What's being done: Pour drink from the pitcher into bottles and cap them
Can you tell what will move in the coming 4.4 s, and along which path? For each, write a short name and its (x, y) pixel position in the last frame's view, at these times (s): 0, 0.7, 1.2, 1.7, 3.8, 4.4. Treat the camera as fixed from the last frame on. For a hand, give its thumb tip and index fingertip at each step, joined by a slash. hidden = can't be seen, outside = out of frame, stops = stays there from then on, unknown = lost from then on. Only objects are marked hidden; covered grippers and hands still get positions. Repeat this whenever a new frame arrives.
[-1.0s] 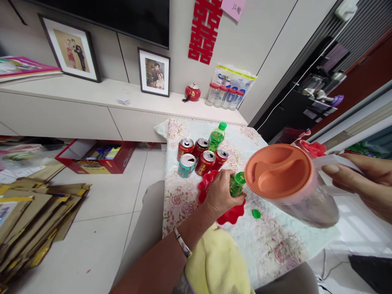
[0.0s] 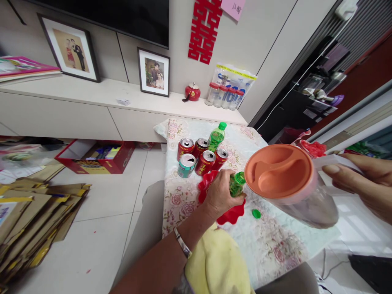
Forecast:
right hand: (325, 174)/(323, 164) (322, 174)/(321, 163) (323, 173)/(320, 163) (323, 172)/(318, 162) (298, 183)/(289, 185) (261, 213)/(262, 210)

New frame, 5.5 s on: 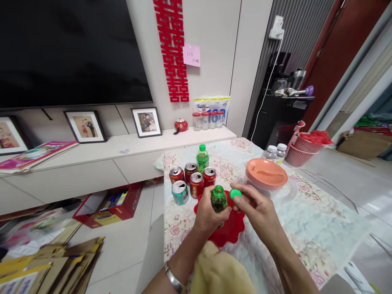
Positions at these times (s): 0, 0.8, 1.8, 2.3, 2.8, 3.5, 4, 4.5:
green bottle cap: (235, 194) (215, 191) (214, 192) (216, 191) (217, 189) stops
right hand: (233, 195)/(229, 188) (217, 191)/(211, 190) (218, 194)/(212, 197) (221, 196)/(212, 198) (220, 194)/(211, 189) (217, 191)/(209, 189) (220, 190)/(210, 178) (220, 191)/(214, 173)

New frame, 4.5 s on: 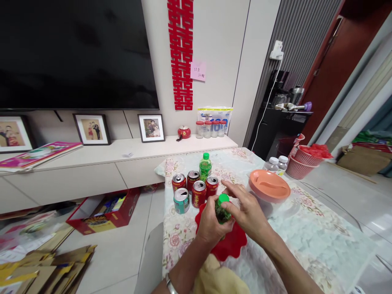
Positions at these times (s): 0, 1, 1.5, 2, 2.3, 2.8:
left hand: (231, 218)/(222, 200) (230, 217)/(222, 200) (231, 216)/(222, 201) (231, 223)/(227, 209) (231, 220)/(226, 201) (227, 208)/(224, 205)
right hand: (224, 201)/(219, 182) (222, 204)/(224, 178) (220, 201)/(216, 188) (219, 208)/(210, 203) (215, 202)/(214, 202) (214, 200)/(214, 197)

